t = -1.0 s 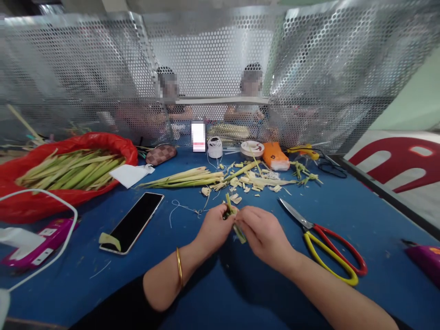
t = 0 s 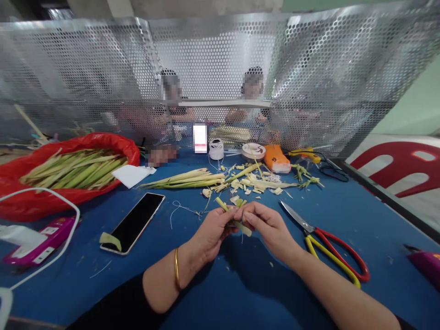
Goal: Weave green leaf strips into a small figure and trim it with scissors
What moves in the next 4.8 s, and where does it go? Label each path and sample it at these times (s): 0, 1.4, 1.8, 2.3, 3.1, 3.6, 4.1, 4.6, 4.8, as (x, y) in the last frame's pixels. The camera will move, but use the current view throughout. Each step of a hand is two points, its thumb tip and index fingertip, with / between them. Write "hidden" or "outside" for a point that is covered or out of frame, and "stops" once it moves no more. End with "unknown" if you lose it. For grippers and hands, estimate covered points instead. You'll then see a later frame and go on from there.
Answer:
woven green leaf figure: (236, 216) (247, 232) (243, 234) (241, 237) (243, 243) (238, 241) (242, 241) (245, 239) (248, 244)
thin white tying string: (241, 234) hidden hidden hidden hidden hidden hidden (244, 219) (246, 216)
left hand: (243, 208)/(242, 215) (256, 224)/(253, 223) (244, 228)/(239, 215) (234, 229)/(236, 234) (233, 223)/(231, 231) (233, 204)/(231, 208) (243, 228)/(241, 224) (245, 227)/(243, 230) (248, 228)/(246, 231)
right hand: (245, 212)/(245, 225) (243, 216)/(255, 223) (242, 222)/(249, 228) (243, 225)/(247, 232) (242, 229)/(236, 229) (237, 229)/(237, 233) (239, 218)/(240, 224) (243, 210)/(242, 212) (246, 208)/(242, 210)

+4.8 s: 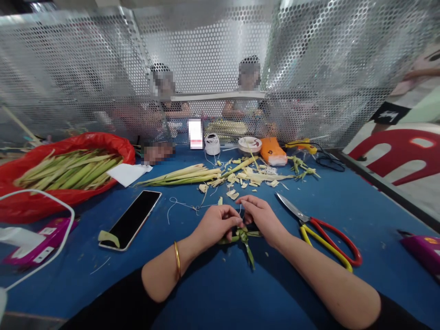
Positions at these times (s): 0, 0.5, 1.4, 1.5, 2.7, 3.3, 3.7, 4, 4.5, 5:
thin white tying string: (241, 209) (242, 215) (245, 226) (246, 226) (244, 224) (243, 225) hidden hidden hidden hidden
right hand: (241, 201)/(237, 204) (238, 206)/(231, 202) (255, 225)/(251, 229) (253, 223)/(254, 227) (245, 222)/(249, 225) (247, 229)/(249, 231) (244, 220)/(238, 220) (243, 220)/(238, 220) (243, 222)/(233, 217) (247, 219)/(247, 220)

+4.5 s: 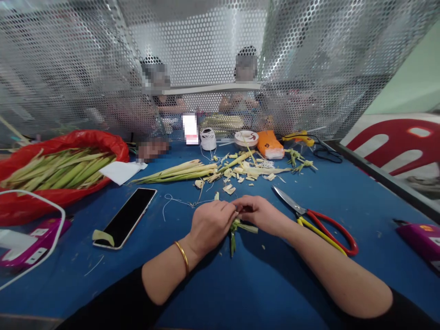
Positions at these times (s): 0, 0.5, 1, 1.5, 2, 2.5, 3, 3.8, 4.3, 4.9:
left hand: (235, 212)/(231, 215) (234, 212)/(231, 215) (226, 216)/(223, 221) (234, 212)/(230, 217) (230, 216)/(228, 222) (235, 214)/(233, 217) (239, 220)/(236, 221) (237, 213)/(231, 211) (231, 214)/(234, 215) (229, 207)/(229, 211)
right hand: (240, 217)/(229, 212) (243, 213)/(243, 215) (249, 219)/(252, 221) (235, 212)/(241, 215) (240, 220)/(242, 220) (234, 213)/(240, 215) (234, 209)/(233, 209) (240, 218)/(243, 223) (237, 209)/(231, 209) (237, 211)/(228, 210)

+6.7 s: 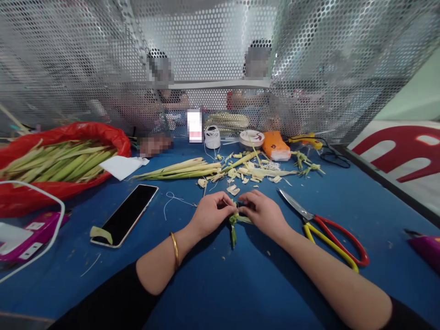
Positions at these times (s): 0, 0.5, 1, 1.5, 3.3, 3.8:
woven green leaf figure: (234, 219) (233, 221) (233, 219) (232, 222) (215, 202) (207, 196)
scissors with red and yellow handles: (313, 220) (313, 220) (313, 220) (313, 220) (319, 215) (242, 209)
left hand: (237, 209)/(234, 210) (236, 209)/(235, 210) (236, 208)/(234, 210) (236, 208)/(234, 211) (218, 200)/(220, 195) (213, 192)/(211, 191)
right hand: (241, 208)/(238, 203) (245, 205)/(246, 210) (241, 198)/(241, 206) (237, 208)/(241, 211) (328, 242)/(325, 213) (265, 221)/(235, 206)

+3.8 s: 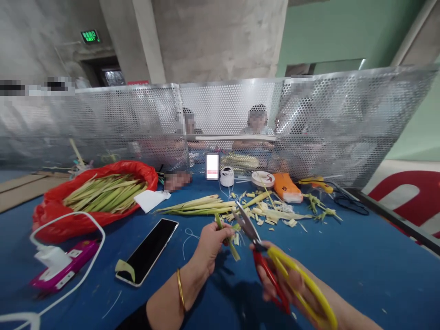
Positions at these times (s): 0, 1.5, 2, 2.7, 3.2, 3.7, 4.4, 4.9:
scissors with red and yellow handles: (265, 251) (268, 262) (269, 263) (267, 265) (266, 269) (265, 267) (266, 267) (275, 251)
left hand: (234, 231)/(232, 229) (236, 233)/(237, 227) (236, 233)/(237, 223) (236, 232)/(237, 223) (237, 233)/(237, 223) (237, 231)/(237, 222) (240, 234)/(236, 222) (243, 229)/(239, 226)
right hand: (289, 265)/(257, 247) (260, 273)/(257, 264) (260, 271)/(256, 265) (258, 272)/(253, 270) (255, 276)/(250, 280) (254, 275)/(251, 280) (254, 277)/(256, 281) (265, 253)/(260, 251)

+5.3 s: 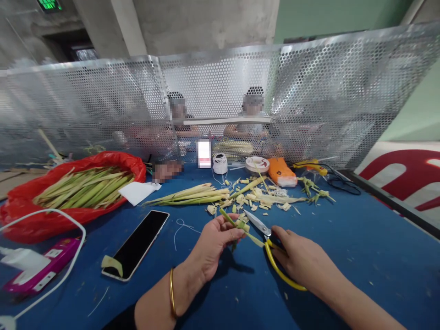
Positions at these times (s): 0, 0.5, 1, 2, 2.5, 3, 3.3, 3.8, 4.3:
woven green leaf figure: (240, 227) (236, 221) (226, 215) (226, 212) (228, 214) stops
scissors with red and yellow handles: (272, 241) (277, 231) (283, 233) (283, 238) (282, 241) stops
left hand: (246, 231)/(239, 217) (239, 221)/(236, 214) (225, 208)/(228, 208) (232, 214)/(233, 211) (229, 217)/(228, 207) (227, 217)/(225, 207) (228, 217)/(225, 207) (226, 217)/(226, 209) (224, 215)/(228, 210)
right hand: (278, 246)/(272, 231) (278, 238)/(271, 218) (280, 242)/(274, 212) (279, 252)/(269, 222) (278, 254)/(265, 225) (275, 257)/(261, 230) (275, 255)/(261, 230) (275, 255)/(262, 230) (279, 249)/(266, 226)

